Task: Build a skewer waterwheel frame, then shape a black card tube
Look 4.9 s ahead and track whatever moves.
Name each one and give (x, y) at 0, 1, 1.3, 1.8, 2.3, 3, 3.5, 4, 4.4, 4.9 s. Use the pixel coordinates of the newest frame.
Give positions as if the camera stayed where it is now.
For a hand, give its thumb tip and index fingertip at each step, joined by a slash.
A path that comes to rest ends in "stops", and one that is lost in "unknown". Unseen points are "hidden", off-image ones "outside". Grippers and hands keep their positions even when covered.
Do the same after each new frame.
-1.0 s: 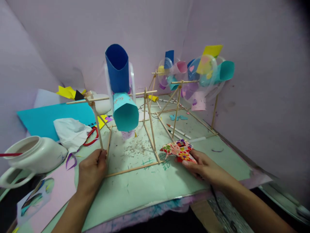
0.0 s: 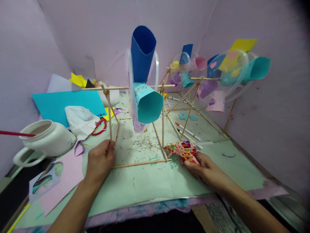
floral-patterned hot glue gun: (184, 150) (184, 142) (172, 122) (169, 122) (169, 123) (170, 123) (169, 123) (190, 134) (152, 157) (159, 160)
skewer waterwheel with blue and patterned teal cups: (141, 115) (141, 115) (141, 114) (142, 112) (142, 111) (143, 111) (142, 112) (134, 115) (141, 112) (144, 109)
right hand: (182, 161)/(179, 156) (181, 149)/(180, 150) (168, 128)/(169, 130) (161, 126)/(162, 126) (161, 126)/(163, 125) (160, 125)/(164, 125) (161, 127)/(163, 126) (184, 147)/(182, 144) (150, 170)/(147, 165) (157, 172)/(152, 167)

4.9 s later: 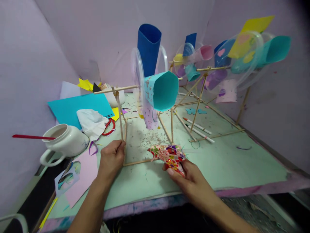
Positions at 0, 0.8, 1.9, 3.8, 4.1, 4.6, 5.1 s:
floral-patterned hot glue gun: (169, 155) (213, 140) (205, 114) stops
skewer waterwheel with blue and patterned teal cups: (150, 107) (152, 106) (144, 110) (151, 97) (151, 98) (149, 98) (149, 100)
right hand: (168, 167)/(163, 162) (207, 151)/(204, 150) (208, 115)/(216, 116) (160, 111)/(159, 115) stops

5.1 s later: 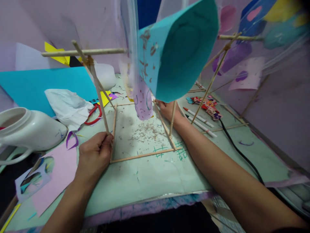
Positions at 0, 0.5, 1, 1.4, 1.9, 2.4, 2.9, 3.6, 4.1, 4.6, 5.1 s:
skewer waterwheel with blue and patterned teal cups: (144, 81) (144, 82) (144, 81) (147, 80) (148, 80) (146, 84) (142, 86) (147, 97) (139, 100) (141, 100) (140, 98)
left hand: (110, 138)/(112, 143) (110, 138)/(111, 144) (110, 138)/(111, 145) (111, 139)/(111, 145) (110, 139)/(111, 145) (111, 139)/(112, 145) (111, 137)/(112, 144) (111, 137)/(112, 137) (110, 137)/(113, 137) (111, 134)/(110, 132) (87, 63)/(34, 19)

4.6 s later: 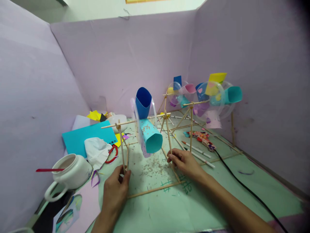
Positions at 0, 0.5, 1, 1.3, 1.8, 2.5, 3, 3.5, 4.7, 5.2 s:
left hand: (128, 170)/(126, 169) (121, 130)/(105, 119) (117, 127)/(114, 121) (118, 127)/(116, 121) (116, 125)/(111, 123) (117, 129)/(119, 129) (117, 128)/(117, 127) (119, 128)/(119, 128) (124, 157)/(120, 155) (127, 167)/(126, 175)
right hand: (169, 155)/(168, 161) (169, 155)/(169, 162) (169, 156)/(169, 163) (169, 155)/(169, 162) (169, 156)/(169, 163) (169, 156)/(169, 163) (169, 118)/(165, 116) (164, 118)/(161, 120) (171, 149)/(169, 145) (170, 157)/(170, 163)

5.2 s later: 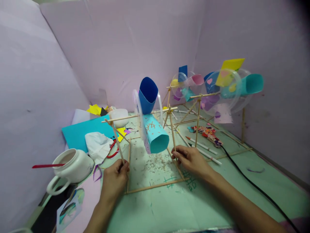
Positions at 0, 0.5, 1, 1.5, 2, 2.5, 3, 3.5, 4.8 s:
skewer waterwheel with blue and patterned teal cups: (151, 138) (154, 135) (154, 135) (152, 134) (154, 134) (149, 133) (140, 92) (142, 97) (142, 104)
left hand: (128, 163)/(128, 170) (128, 164)/(128, 172) (128, 164)/(128, 171) (129, 165)/(128, 172) (129, 164)/(128, 173) (127, 164)/(127, 171) (125, 121)/(126, 125) (133, 115)/(132, 117) (133, 121)/(133, 124)
right hand: (174, 153)/(174, 159) (174, 153)/(174, 160) (174, 154)/(174, 160) (174, 155)/(174, 160) (174, 153)/(174, 160) (174, 155)/(175, 161) (163, 115)/(161, 117) (160, 111)/(159, 113) (159, 116)/(158, 117)

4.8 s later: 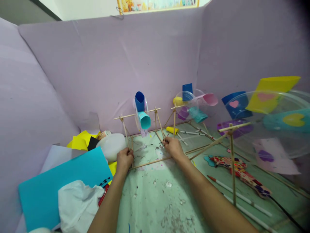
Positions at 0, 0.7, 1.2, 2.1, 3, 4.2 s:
left hand: (132, 152)/(133, 155) (132, 152)/(133, 156) (132, 151)/(132, 154) (131, 149)/(128, 147) (131, 149)/(133, 153) (132, 149)/(134, 154)

